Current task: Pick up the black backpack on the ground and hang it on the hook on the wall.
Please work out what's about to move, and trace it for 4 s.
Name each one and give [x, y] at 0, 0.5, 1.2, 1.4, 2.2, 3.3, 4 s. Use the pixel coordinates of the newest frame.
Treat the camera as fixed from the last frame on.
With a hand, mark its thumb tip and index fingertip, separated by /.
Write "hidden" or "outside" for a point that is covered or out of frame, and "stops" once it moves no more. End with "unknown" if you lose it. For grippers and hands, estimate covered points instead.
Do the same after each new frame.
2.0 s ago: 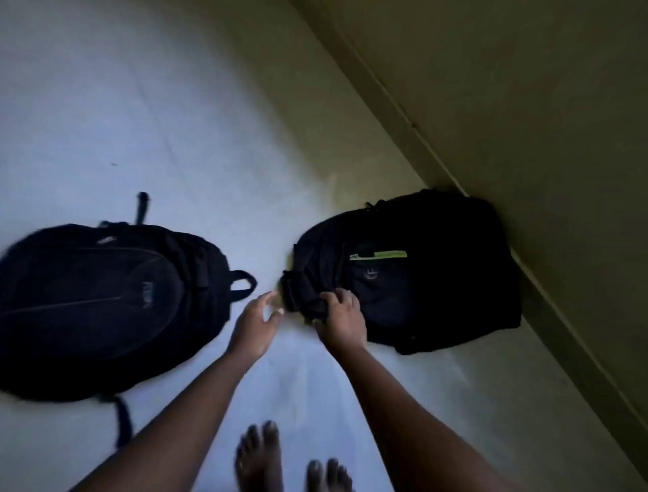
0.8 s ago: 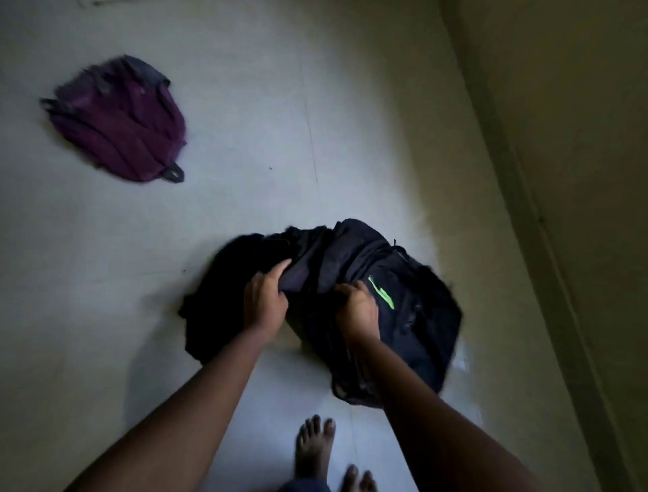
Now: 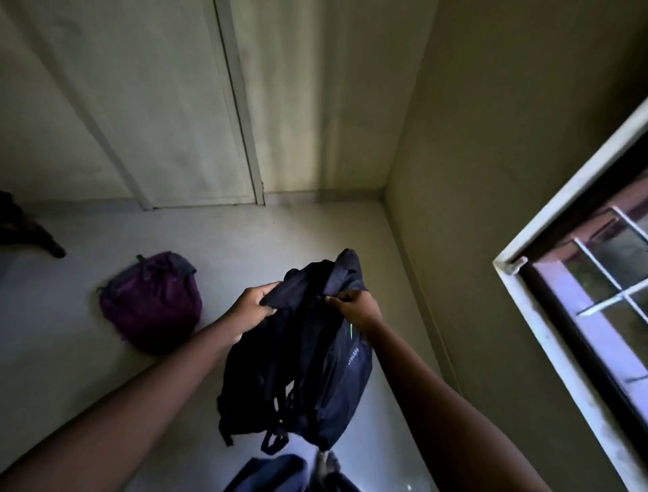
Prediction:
black backpack with grey logo and curved piping: [263, 365] [299, 227] [289, 186] [283, 193] [288, 144] outside outside
black backpack with green zipper: [339, 360] [341, 234] [330, 213] stops
left hand: [268, 315]/[283, 285] [310, 202]/[315, 188] [295, 173]/[300, 163] [287, 173]/[290, 162] [277, 113]/[280, 116] outside outside
right hand: [325, 299]/[339, 316] [354, 213]/[356, 222] [323, 173]/[320, 175] [313, 173]/[312, 173] [283, 104]/[284, 108] outside outside

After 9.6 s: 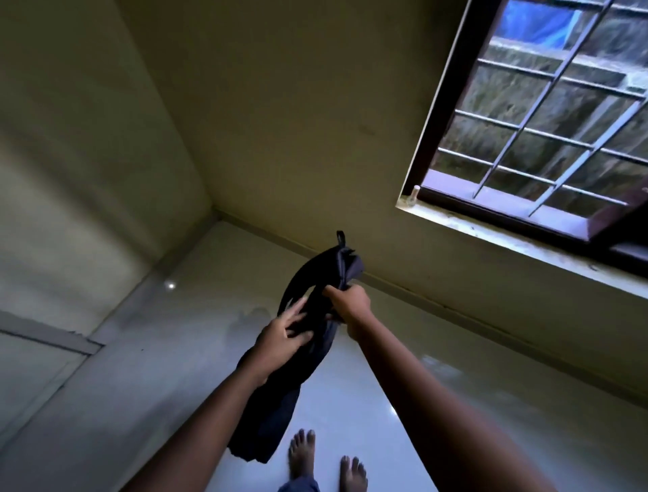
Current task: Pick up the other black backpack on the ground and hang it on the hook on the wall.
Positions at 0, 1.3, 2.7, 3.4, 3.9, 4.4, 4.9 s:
black backpack with green zipper: [294, 360] [284, 410] [91, 100] outside outside outside outside
left hand: [312, 327]/[310, 293] [265, 356]/[260, 318] outside outside outside unknown
right hand: [322, 289]/[327, 295] [293, 325]/[310, 337] outside outside outside unknown

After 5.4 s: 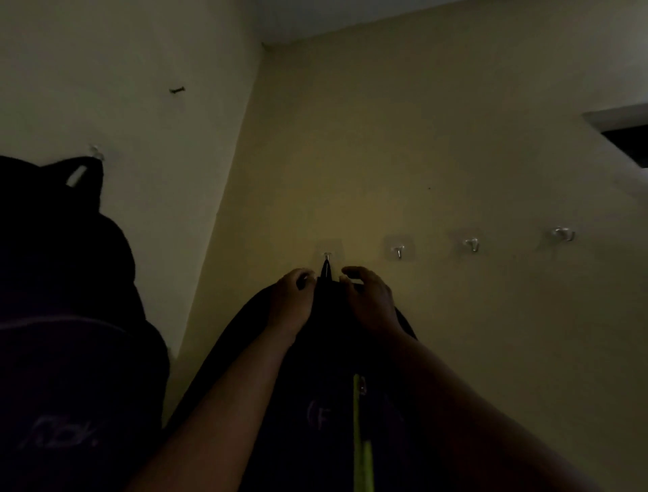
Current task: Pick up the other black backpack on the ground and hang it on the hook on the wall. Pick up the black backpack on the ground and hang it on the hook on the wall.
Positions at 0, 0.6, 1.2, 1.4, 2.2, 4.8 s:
black backpack with green zipper: [324, 401] outside outside outside hidden hidden
left hand: [315, 271]/[313, 266] [444, 475]/[423, 444] unknown
right hand: [343, 277]/[341, 271] [532, 459]/[497, 466] unknown

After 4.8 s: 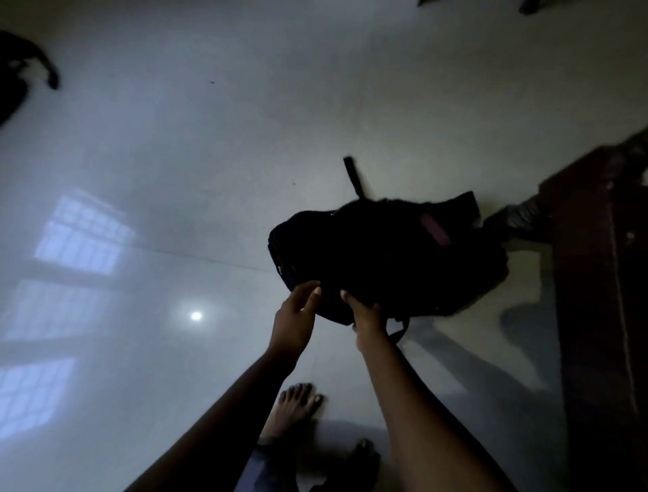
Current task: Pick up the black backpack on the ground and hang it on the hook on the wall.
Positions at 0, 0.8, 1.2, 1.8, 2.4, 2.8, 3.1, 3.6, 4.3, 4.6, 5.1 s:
black backpack with maroon patch: [385, 259] outside outside outside outside outside hidden hidden hidden hidden hidden
black "Good Friends" backpack: [12, 81] [12, 81] [12, 81] [12, 81] outside outside outside outside hidden hidden hidden
left hand: [318, 287]/[322, 280] outside outside outside outside outside outside unknown
right hand: [339, 288]/[360, 296] outside outside outside outside outside outside unknown

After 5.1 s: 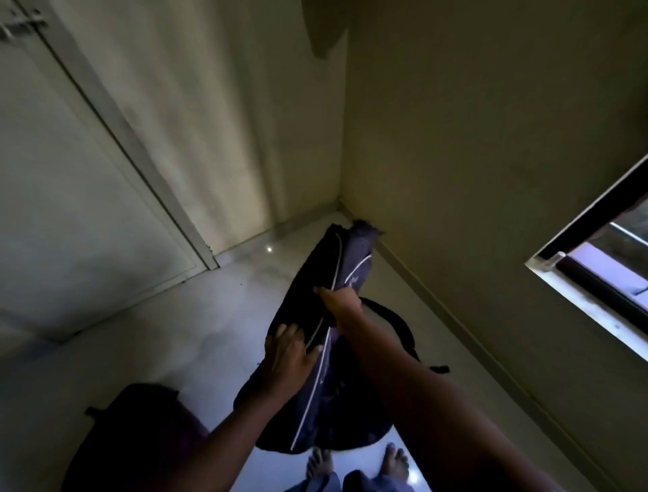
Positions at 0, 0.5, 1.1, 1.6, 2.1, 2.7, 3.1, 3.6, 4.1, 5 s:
black "Good Friends" backpack: [309, 345] [299, 334] [302, 303] [307, 315] [348, 347] [338, 344] [375, 325] [473, 164] outside outside
left hand: [320, 338]/[300, 332] [294, 250]/[274, 263] [297, 272]/[290, 261] [293, 287]/[291, 286] [332, 295]/[322, 285] [342, 275]/[345, 257] [381, 190]/[390, 183] outside outside unknown
right hand: [311, 289]/[328, 295] [283, 295]/[291, 295] [334, 246]/[326, 235] [352, 277]/[345, 246] [321, 281]/[322, 275] [356, 268]/[354, 272] [405, 199]/[406, 196] outside outside unknown

